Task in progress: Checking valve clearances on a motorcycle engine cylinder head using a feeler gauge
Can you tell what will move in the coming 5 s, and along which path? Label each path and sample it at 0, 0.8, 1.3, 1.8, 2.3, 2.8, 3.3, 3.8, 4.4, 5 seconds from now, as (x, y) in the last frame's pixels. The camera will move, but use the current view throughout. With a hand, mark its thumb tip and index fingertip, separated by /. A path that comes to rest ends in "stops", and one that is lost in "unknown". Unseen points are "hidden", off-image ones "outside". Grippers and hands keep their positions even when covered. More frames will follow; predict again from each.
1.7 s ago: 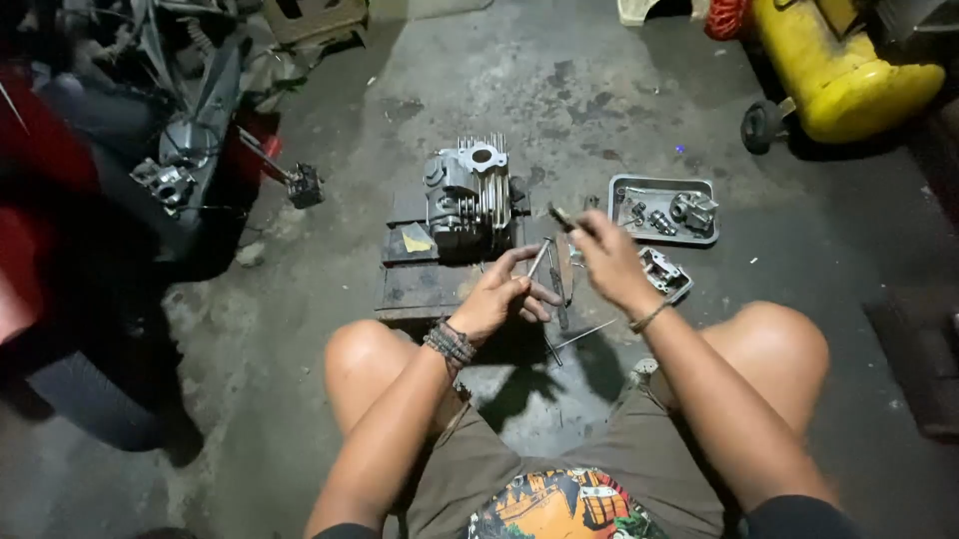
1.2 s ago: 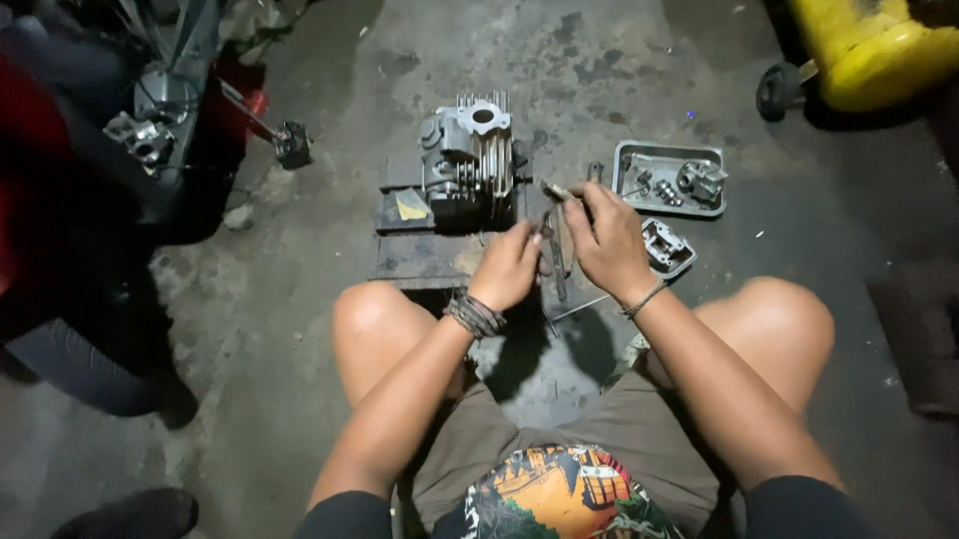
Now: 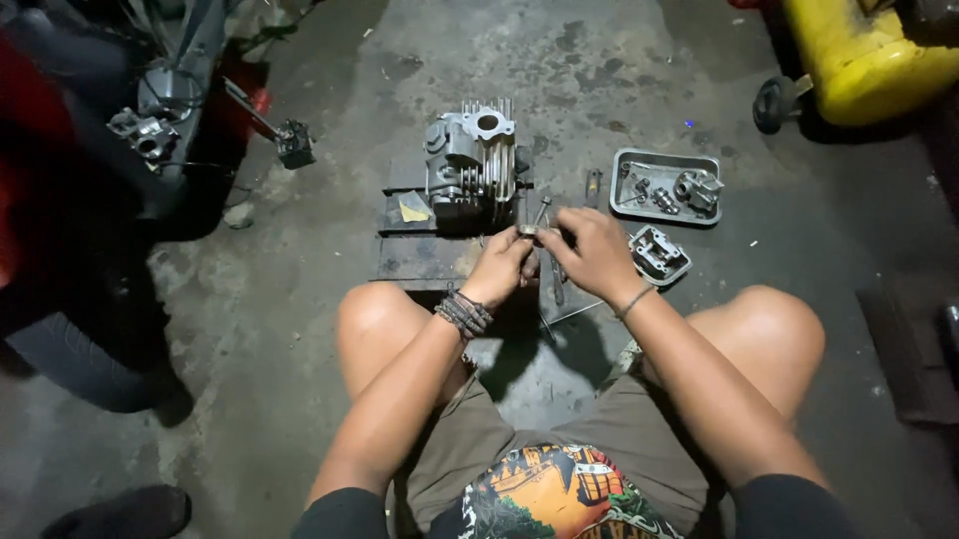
long steel bolt: (536, 225) (522, 226) (528, 235) (532, 225) (529, 226) (514, 220) (538, 237) (518, 226) stops
small wire brush: (557, 235) (579, 222) (569, 222) (569, 216) (573, 208) (595, 197) (577, 203) (584, 207) (567, 216) (561, 221)
left hand: (532, 238)/(544, 243) (518, 228)/(532, 239) (526, 232)/(539, 246) (532, 227)/(539, 249) (528, 225)/(545, 249) (509, 224)/(530, 250) (538, 239)/(552, 250) (512, 228)/(528, 243) (521, 233)/(536, 246) (512, 227)/(531, 243)
right hand: (541, 235)/(561, 242) (550, 222)/(575, 231) (547, 226)/(571, 230) (544, 213)/(567, 228) (552, 207)/(582, 221) (574, 191)/(596, 211) (558, 206)/(584, 228) (566, 206)/(581, 223) (547, 207)/(579, 231) (543, 215)/(567, 239)

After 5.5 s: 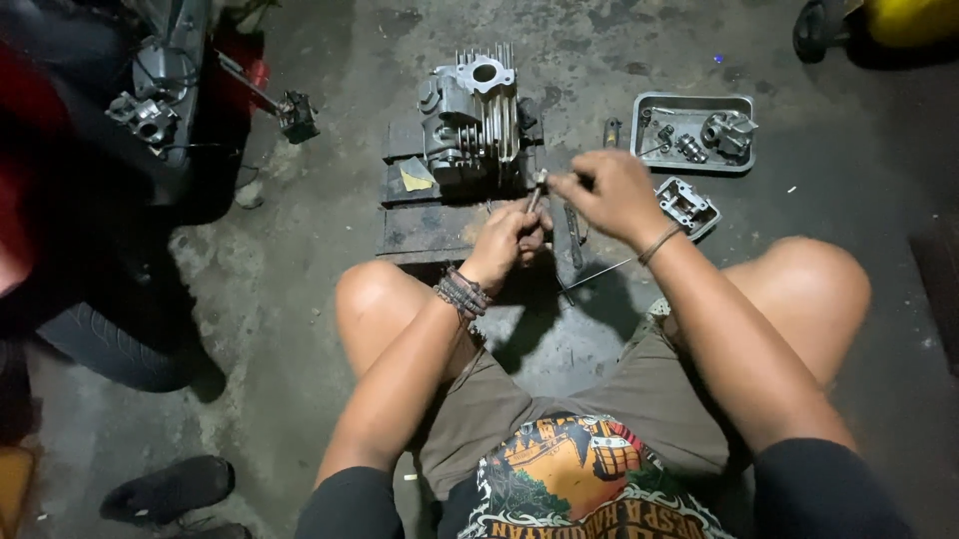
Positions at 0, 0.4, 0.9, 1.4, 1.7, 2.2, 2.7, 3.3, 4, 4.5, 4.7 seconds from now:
long steel bolt: (532, 204) (539, 196) (554, 198) (537, 168) (540, 168) (546, 179) (560, 200) (539, 179) (537, 182) (541, 190) (529, 176)
small wire brush: (575, 181) (603, 153) (595, 155) (559, 193) (556, 196) (589, 156) (589, 161) (560, 200) (555, 203) (574, 169) (644, 106)
left hand: (534, 216)/(549, 223) (542, 216)/(559, 218) (550, 213)/(556, 217) (528, 196)/(545, 215) (529, 195)/(547, 216) (538, 198)/(555, 221) (564, 217)/(561, 229) (539, 202)/(552, 227) (540, 209)/(547, 233) (541, 204)/(555, 229) (530, 201)/(542, 229)
right hand: (556, 178)/(585, 199) (582, 154)/(618, 172) (575, 170)/(598, 178) (550, 194)/(567, 215) (550, 196)/(568, 222) (578, 156)/(602, 176) (573, 166)/(592, 182) (551, 196)/(566, 220) (548, 198)/(559, 224) (574, 177)/(584, 186) (638, 107)/(644, 142)

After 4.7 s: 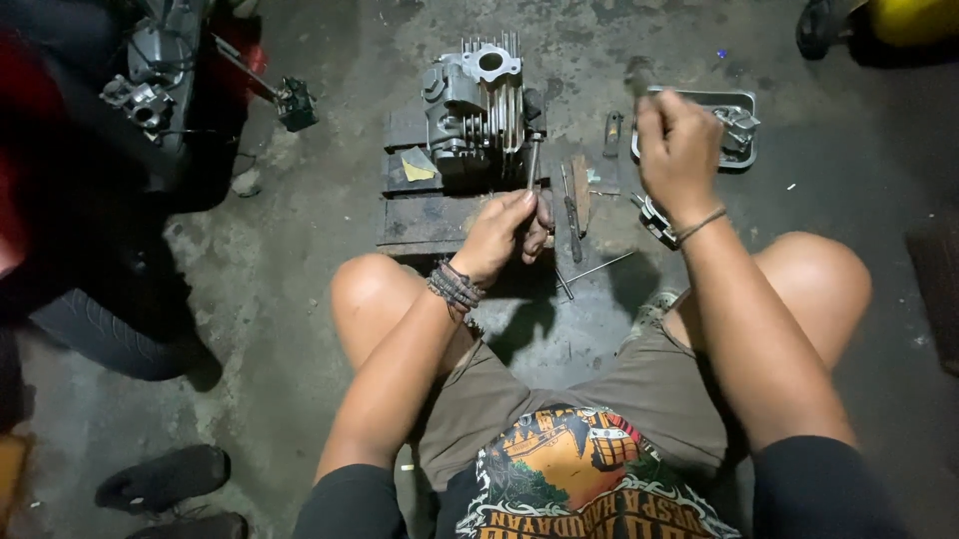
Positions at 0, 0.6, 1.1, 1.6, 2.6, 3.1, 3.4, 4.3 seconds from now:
long steel bolt: (532, 168) (549, 181) (561, 200) (550, 182) (529, 166) (547, 185) (507, 163) (515, 167)
small wire brush: (649, 99) (561, 186) (579, 159) (591, 158) (653, 122) (582, 158) (668, 117) (658, 104)
left hand: (533, 194)/(544, 222) (552, 201)/(560, 227) (561, 213)/(569, 238) (539, 199)/(555, 201) (517, 182)/(535, 192) (539, 189)/(557, 199) (497, 176)/(518, 185) (503, 186)/(506, 193)
right hand: (643, 99)/(649, 135) (559, 185)/(579, 193) (564, 170)/(580, 185) (577, 154)/(590, 181) (639, 108)/(652, 133) (571, 161)/(600, 164) (651, 108)/(671, 136) (648, 99)/(672, 128)

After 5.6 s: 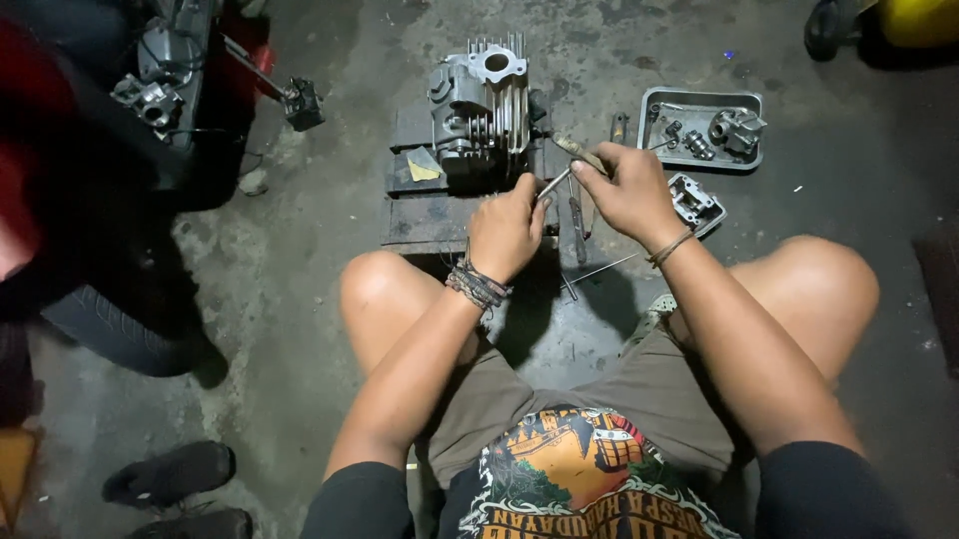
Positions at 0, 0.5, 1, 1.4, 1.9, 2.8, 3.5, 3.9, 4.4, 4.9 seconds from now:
small wire brush: (586, 157) (592, 163) (572, 185) (653, 139) (606, 147) (594, 150) (587, 170) (591, 153) (580, 169) (592, 179)
left hand: (543, 206)/(533, 199) (552, 198)/(561, 222) (539, 202)/(530, 216) (536, 212)/(528, 224) (534, 201)/(526, 215) (558, 212)/(549, 218) (553, 196)/(547, 215) (557, 199)/(551, 215) (560, 209)/(548, 158) (538, 195)/(534, 194)
right hand: (575, 166)/(589, 174) (576, 165)/(597, 188) (563, 187)/(577, 203) (640, 125)/(647, 140) (602, 143)/(608, 178) (575, 160)/(589, 177) (574, 167)/(580, 195) (583, 152)/(602, 176) (566, 183)/(583, 195) (574, 203)/(614, 205)

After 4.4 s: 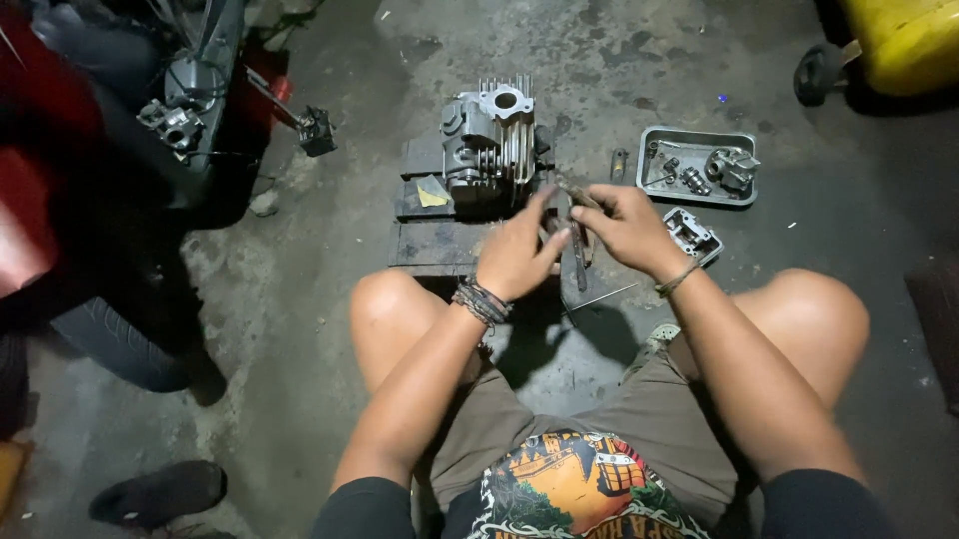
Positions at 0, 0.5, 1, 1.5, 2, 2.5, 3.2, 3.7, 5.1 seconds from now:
long steel bolt: (563, 207) (561, 222) (543, 186) (558, 203) (560, 211) (562, 204) (564, 197) (553, 199) (561, 196)
small wire brush: (584, 199) (597, 208) (603, 204) (561, 220) (573, 215) (612, 175) (568, 219) (593, 191) (633, 156)
left hand: (566, 236)/(554, 188) (544, 222)/(540, 221) (530, 216)/(533, 231) (536, 229)/(534, 245) (544, 235)/(544, 242) (533, 226)/(535, 242) (539, 222)/(551, 234) (533, 221)/(540, 245) (532, 217)/(538, 236)
right hand: (571, 212)/(587, 224) (579, 231)/(617, 234) (592, 205)/(586, 208) (555, 220)/(565, 238) (565, 211)/(569, 228) (600, 177)/(598, 204) (559, 218)/(576, 233) (578, 193)/(588, 210) (633, 148)/(628, 179)

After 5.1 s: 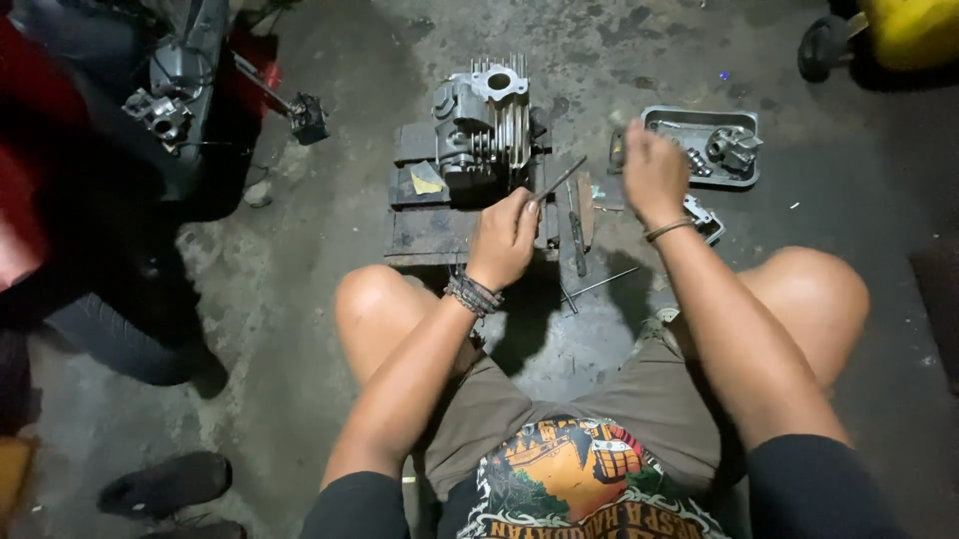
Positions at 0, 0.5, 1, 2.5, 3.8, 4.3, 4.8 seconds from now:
small wire brush: (632, 138) (624, 141) (607, 149) (573, 191) (604, 164) (613, 149) (586, 175)
right hand: (633, 129)/(628, 161) (621, 133)/(622, 159) (599, 147)/(604, 167) (568, 195)/(581, 204) (592, 163)/(605, 186) (615, 143)/(610, 172) (579, 179)/(588, 192)

